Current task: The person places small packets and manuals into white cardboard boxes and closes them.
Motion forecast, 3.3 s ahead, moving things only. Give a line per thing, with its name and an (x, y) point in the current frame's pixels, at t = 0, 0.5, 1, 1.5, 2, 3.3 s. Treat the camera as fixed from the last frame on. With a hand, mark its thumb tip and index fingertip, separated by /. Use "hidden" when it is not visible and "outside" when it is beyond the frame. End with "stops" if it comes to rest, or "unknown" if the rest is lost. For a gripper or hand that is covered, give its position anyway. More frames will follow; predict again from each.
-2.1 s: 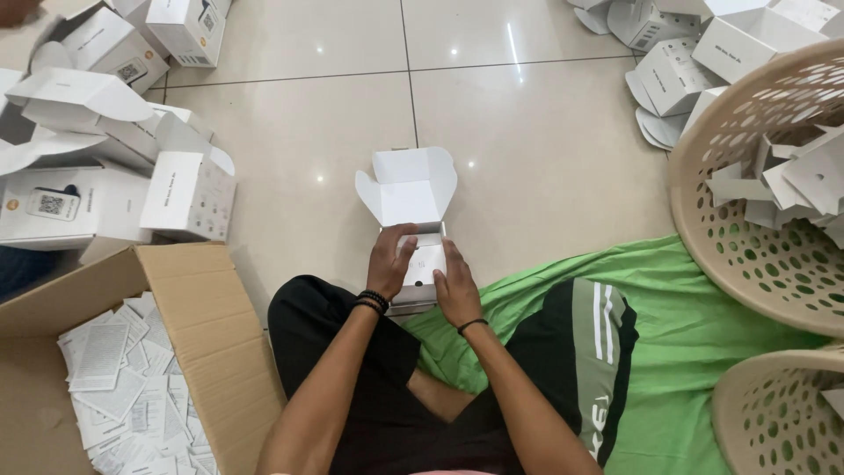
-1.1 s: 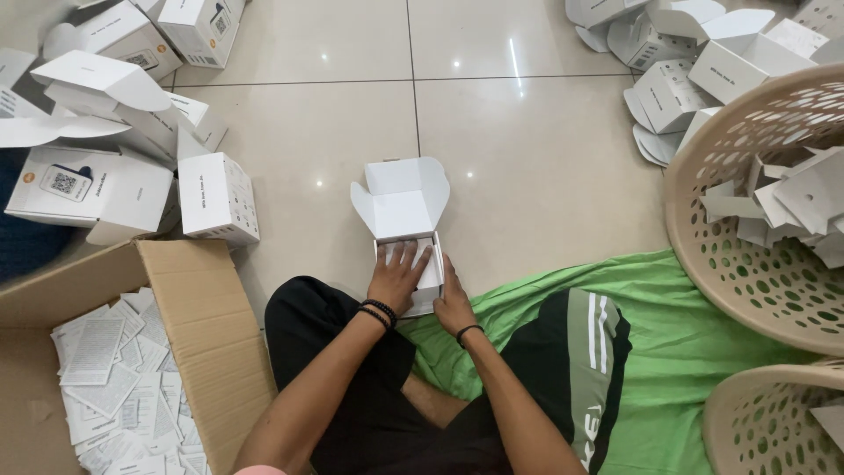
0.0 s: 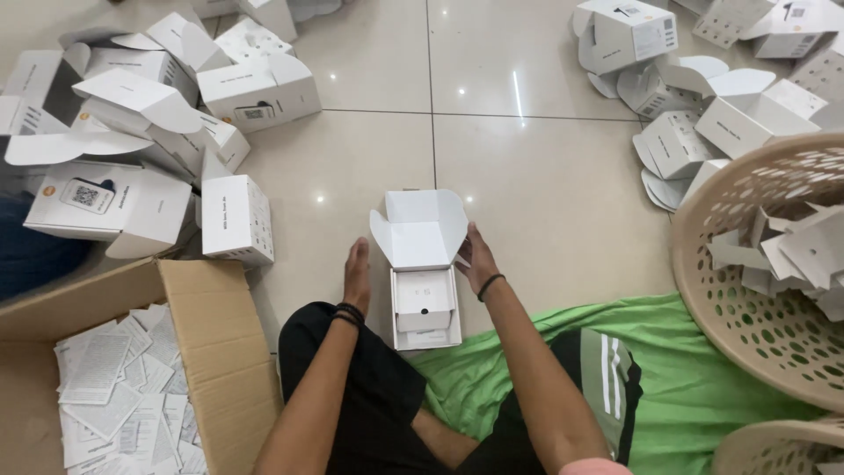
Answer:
white cardboard box: (425, 297) (429, 296) (435, 302) (437, 278) (450, 291) (448, 297)
left hand: (363, 240)/(357, 237) (357, 262)/(389, 248) (362, 271)/(387, 263) (419, 302)/(418, 273) (421, 294)/(411, 269) (425, 299)/(415, 287)
right hand: (470, 225)/(458, 232) (520, 253)/(475, 238) (537, 277)/(492, 265) (461, 311)/(460, 286) (491, 292)/(493, 267) (476, 315)/(485, 283)

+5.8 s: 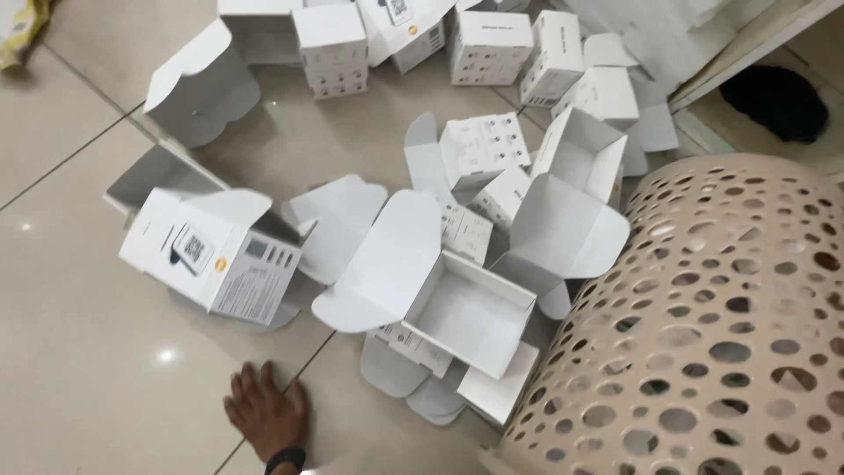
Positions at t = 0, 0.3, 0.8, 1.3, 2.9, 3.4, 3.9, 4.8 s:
white cardboard box: (580, 158) (580, 158) (580, 158) (580, 158) (443, 261) (451, 247) stops
white cardboard box: (554, 55) (554, 55) (554, 55) (554, 55) (554, 55) (554, 55) (554, 55) (448, 35)
white cardboard box: (502, 198) (502, 198) (502, 198) (521, 176) (589, 134) stops
left hand: (294, 383)/(265, 367) (290, 401)/(258, 384) (296, 414)/(264, 398) (290, 424)/(260, 405) unknown

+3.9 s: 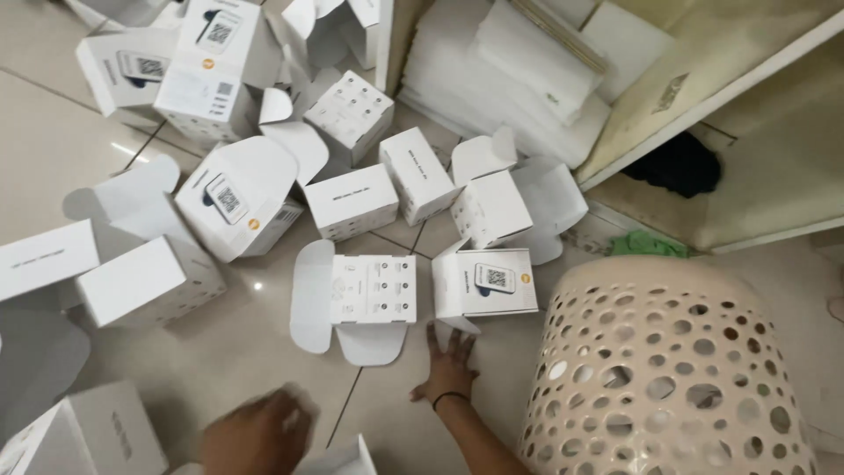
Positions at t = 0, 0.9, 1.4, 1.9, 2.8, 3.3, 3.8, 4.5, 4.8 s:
white cardboard box: (417, 174) (288, 216) (262, 410) outside stops
white cardboard box: (148, 282) (148, 282) (148, 282) (148, 282) (148, 282) (7, 315) (23, 456) stops
white cardboard box: (46, 270) (46, 270) (46, 270) (46, 270) (46, 270) outside hidden hidden hidden
left hand: (354, 364)/(344, 357) (371, 263)/(361, 217) (302, 450)/(312, 434) (294, 330)/(284, 315) outside/(50, 440) (33, 348)/outside outside (198, 329)/(185, 301) (210, 357)/(187, 326)
right hand: (411, 401)/(432, 323) (412, 393)/(433, 311) (405, 401)/(409, 345) (413, 447)/(419, 374) (416, 452)/(418, 387) (296, 426)/(319, 354) (304, 414)/(328, 348) (305, 432)/(325, 368) (284, 378)/(290, 361)

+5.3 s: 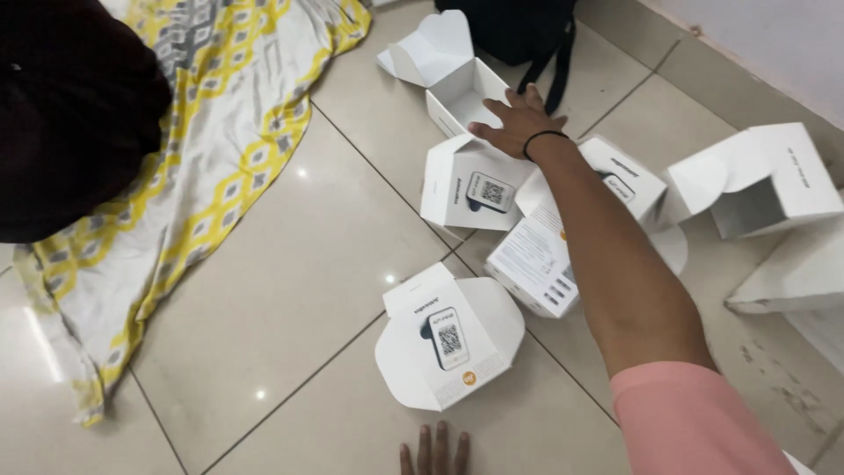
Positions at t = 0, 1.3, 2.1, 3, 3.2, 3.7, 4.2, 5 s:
white cardboard box: outside outside outside outside outside outside (175, 428) outside
white cardboard box: (448, 339) (381, 355) outside outside stops
white cardboard box: (468, 99) (503, 319) outside outside outside outside stops
left hand: (480, 470)/(461, 434) (413, 370)/(418, 353) outside outside outside outside outside outside
right hand: (472, 132)/(489, 102) (504, 394)/(519, 383) outside outside outside outside (242, 468)/(208, 426) outside

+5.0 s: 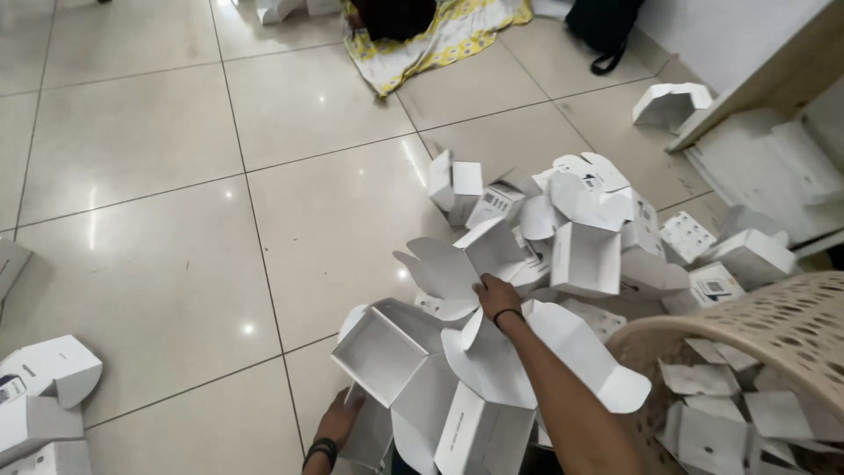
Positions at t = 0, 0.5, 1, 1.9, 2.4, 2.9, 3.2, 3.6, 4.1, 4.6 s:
white cardboard box: (380, 354) (380, 354) (380, 354) (380, 354) (424, 442) outside outside outside stops
white cardboard box: (491, 248) (508, 288) (581, 330) (550, 333) (550, 333) (550, 333) hidden hidden hidden hidden
left hand: (355, 392)/(341, 389) (334, 465)/(325, 433) outside outside unknown
right hand: (473, 288)/(480, 286) (507, 351)/(510, 342) (564, 419)/(577, 414) outside outside outside outside outside outside outside

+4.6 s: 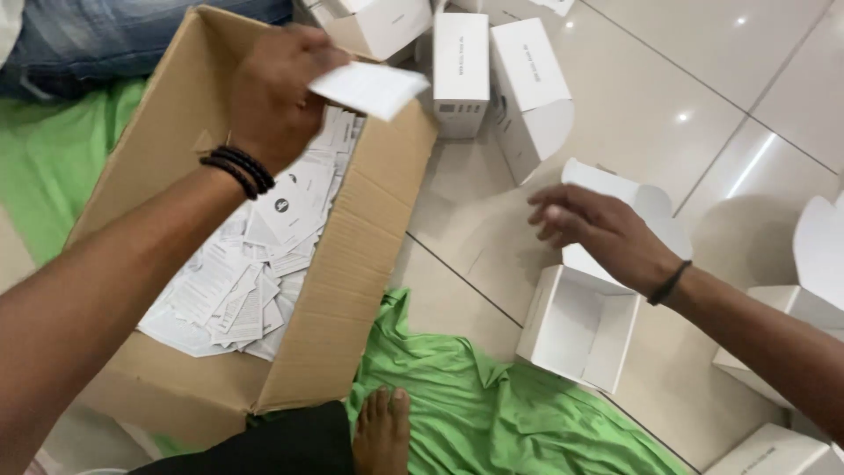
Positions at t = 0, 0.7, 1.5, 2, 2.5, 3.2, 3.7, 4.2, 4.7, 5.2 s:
white cardboard box: (580, 327) (580, 327) (580, 327) (580, 327) (580, 327) (580, 327) (551, 321) (549, 333) stops
white paper manual: (369, 88) (516, 255) (558, 252) (603, 214) (544, 259) (585, 223) (550, 310) hidden hidden hidden
white Jio warranty card: (287, 205) (289, 207) (531, 200) (622, 263) (607, 266) (603, 221) (543, 324) stops
small white paper packet: hidden hidden hidden hidden hidden hidden hidden (214, 213) (266, 177) (556, 283)
left hand: (322, 77)/(343, 67) (290, 235)/(268, 190) (535, 199)/(517, 193) (628, 298)/(618, 263) (592, 234)/(576, 240) (586, 223)/(586, 207) (512, 189)/(511, 177) (220, 213)/(221, 202) (266, 188)/(266, 184) (530, 303)/(532, 298)
right hand: (550, 217)/(533, 210) (527, 269)/(518, 249) (612, 268)/(577, 252) (636, 255)/(616, 254) (632, 251)/(638, 228) (661, 275)/(672, 216) (589, 304)/(592, 285) (438, 239)/(434, 222) (455, 244)/(449, 230) (591, 286)/(575, 268)

